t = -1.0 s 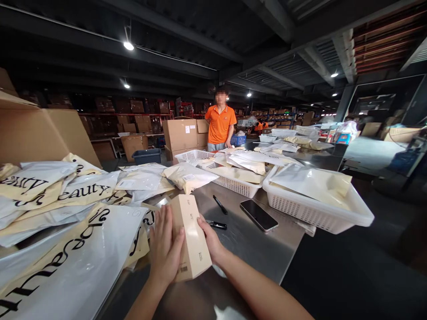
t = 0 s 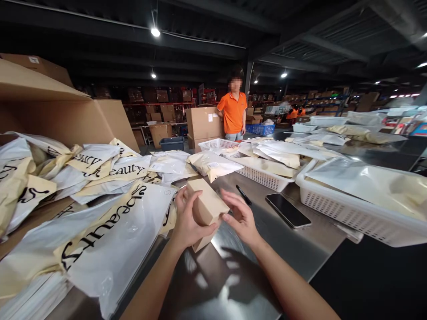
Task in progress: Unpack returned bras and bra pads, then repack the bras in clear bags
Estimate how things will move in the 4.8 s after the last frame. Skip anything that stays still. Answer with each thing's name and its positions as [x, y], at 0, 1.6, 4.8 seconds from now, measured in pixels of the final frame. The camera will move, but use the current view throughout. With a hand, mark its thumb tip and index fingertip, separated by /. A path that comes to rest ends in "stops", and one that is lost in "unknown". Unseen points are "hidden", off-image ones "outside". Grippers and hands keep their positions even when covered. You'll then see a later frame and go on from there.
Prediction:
beige cardboard product box: [206, 210] [214, 217] [214, 211]
right hand: [223, 214]/[223, 197] [228, 224]/[222, 220] [224, 216]/[221, 209]

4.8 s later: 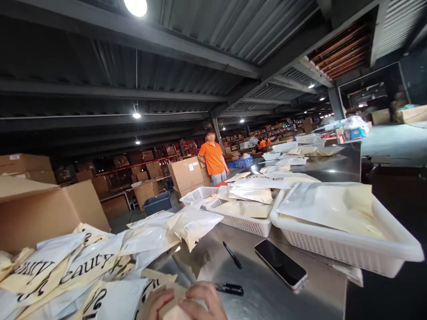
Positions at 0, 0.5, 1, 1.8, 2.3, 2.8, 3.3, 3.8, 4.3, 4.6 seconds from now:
beige cardboard product box: [173, 308] outside outside [154, 308] [154, 306] [163, 293] outside outside outside [162, 297]
right hand: [187, 310]/[181, 300] outside/[178, 300] [183, 311]/[179, 286] outside outside outside [266, 240]/[265, 242] [195, 292]/[188, 283] [198, 288]/[194, 293] outside

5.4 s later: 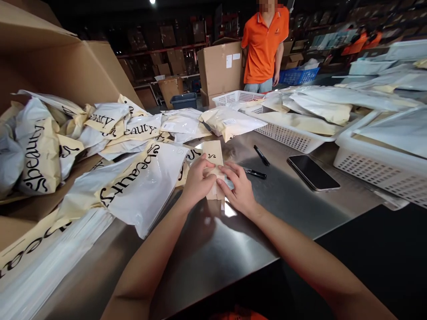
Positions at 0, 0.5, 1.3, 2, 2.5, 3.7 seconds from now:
left hand: [210, 175]/[214, 168] [206, 178]/[210, 165] [208, 180]/[212, 166] [210, 179]/[211, 164] [210, 179]/[209, 162] [209, 180]/[204, 160]
right hand: [219, 181]/[217, 168] [219, 184]/[212, 178] [222, 186]/[216, 180] [217, 189]/[215, 181] [218, 193]/[217, 186] [310, 188]/[327, 180]

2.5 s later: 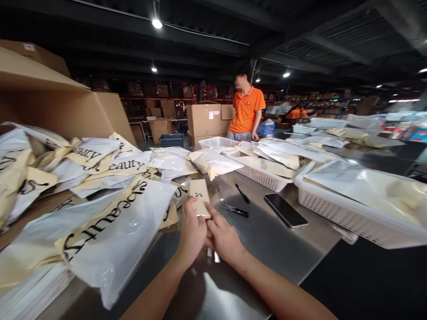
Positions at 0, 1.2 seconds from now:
right hand: [206, 235]/[205, 225] [287, 226]/[298, 218]

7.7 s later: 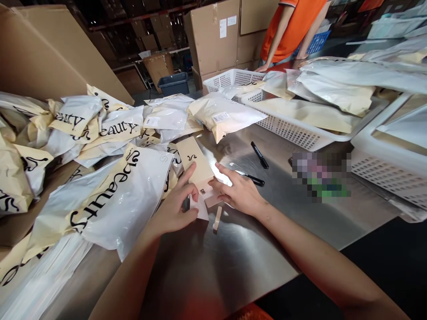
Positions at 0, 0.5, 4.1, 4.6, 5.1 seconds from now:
beige cardboard product box: [196, 165] [195, 167] [209, 161] [173, 155] [173, 174]
clear oval bra pouch with cream trim: hidden hidden hidden [228, 167] [258, 147]
left hand: [194, 207]/[193, 204] [194, 206]/[195, 202] [182, 186]/[152, 163] [156, 168]/[140, 164] [158, 167]/[127, 160]
right hand: [221, 193]/[209, 181] [220, 192]/[213, 191] unknown

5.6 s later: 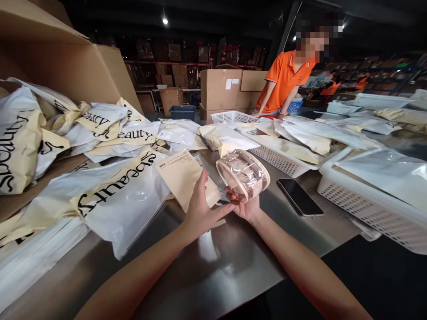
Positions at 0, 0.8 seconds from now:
right hand: [250, 176]/[228, 184] [224, 221]/[233, 201]

